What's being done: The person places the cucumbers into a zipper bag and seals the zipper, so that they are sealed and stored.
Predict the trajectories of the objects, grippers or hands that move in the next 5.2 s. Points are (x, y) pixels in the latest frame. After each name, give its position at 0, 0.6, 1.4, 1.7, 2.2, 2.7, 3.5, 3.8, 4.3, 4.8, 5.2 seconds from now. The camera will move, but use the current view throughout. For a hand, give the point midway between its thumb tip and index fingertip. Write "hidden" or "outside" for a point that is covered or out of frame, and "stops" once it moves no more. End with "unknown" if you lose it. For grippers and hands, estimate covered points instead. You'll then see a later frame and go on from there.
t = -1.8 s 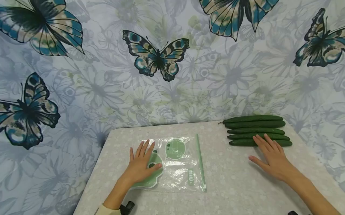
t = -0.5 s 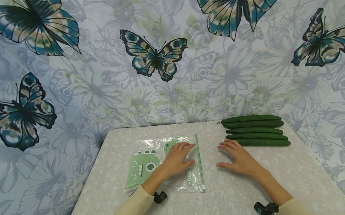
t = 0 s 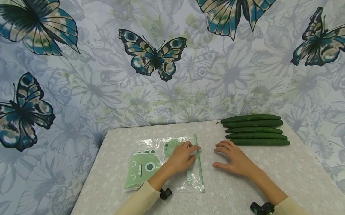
left hand: (194, 152) (194, 154) (190, 154) (188, 154) (188, 156) (181, 152) (174, 149) (174, 147) (179, 150) (181, 148) (181, 147)
right hand: (210, 158) (204, 158) (195, 158) stops

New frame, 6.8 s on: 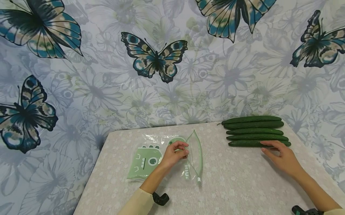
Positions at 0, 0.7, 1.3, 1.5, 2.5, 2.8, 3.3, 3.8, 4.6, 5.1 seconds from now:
green cucumber: (259, 143) (259, 143) (260, 143) (260, 144) (263, 143) (263, 144) (257, 140) (239, 138) (213, 138) (202, 142)
right hand: (257, 146) (282, 142) (281, 144) (282, 144) (289, 144) (290, 146) (285, 142) (265, 137) (236, 135) (226, 138)

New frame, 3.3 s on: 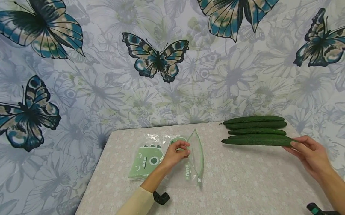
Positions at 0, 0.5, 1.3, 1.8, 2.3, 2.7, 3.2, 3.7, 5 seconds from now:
clear zipper bag with green print: (167, 158) (167, 158) (167, 160) (167, 161) (169, 163) (169, 163) (169, 162) (171, 162) (172, 165)
green cucumber: (259, 140) (241, 139) (214, 138) (203, 142) (198, 141) (193, 142) (188, 144) (183, 146) (179, 146)
left hand: (185, 148) (186, 149) (187, 148) (186, 146) (188, 146) (188, 147) (190, 148) (192, 149) (192, 153)
right hand: (288, 143) (268, 137) (238, 136) (227, 138) (222, 138) (216, 139) (210, 140) (205, 141) (198, 146)

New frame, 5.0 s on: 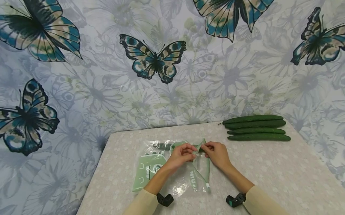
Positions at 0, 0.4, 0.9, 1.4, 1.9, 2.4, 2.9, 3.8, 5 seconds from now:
right hand: (197, 147) (200, 147) (199, 146) (213, 148) (247, 143) (274, 137) (280, 137) (282, 136) unknown

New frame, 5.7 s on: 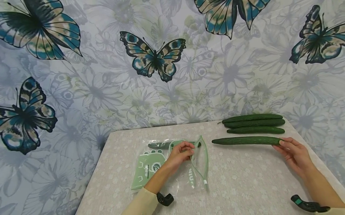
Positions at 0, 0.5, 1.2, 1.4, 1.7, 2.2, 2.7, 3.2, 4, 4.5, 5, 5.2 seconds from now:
green cucumber: (248, 140) (237, 144) (215, 146) (210, 146) (203, 145) (193, 147) (181, 149) (174, 151) stops
right hand: (277, 142) (265, 143) (240, 144) (235, 144) (228, 144) (216, 144) (205, 146) (196, 148) (200, 149) (228, 144) (252, 136) (262, 132)

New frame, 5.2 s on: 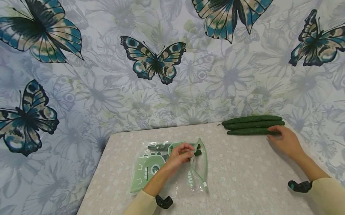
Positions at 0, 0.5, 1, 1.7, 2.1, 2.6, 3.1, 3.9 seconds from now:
green cucumber: (256, 131) (256, 131) (256, 131) (258, 132) (256, 135) (245, 140) (231, 150) (204, 155)
right hand: (262, 134) (273, 132) (273, 132) (280, 135) (282, 138) (272, 143) (257, 149) (229, 153)

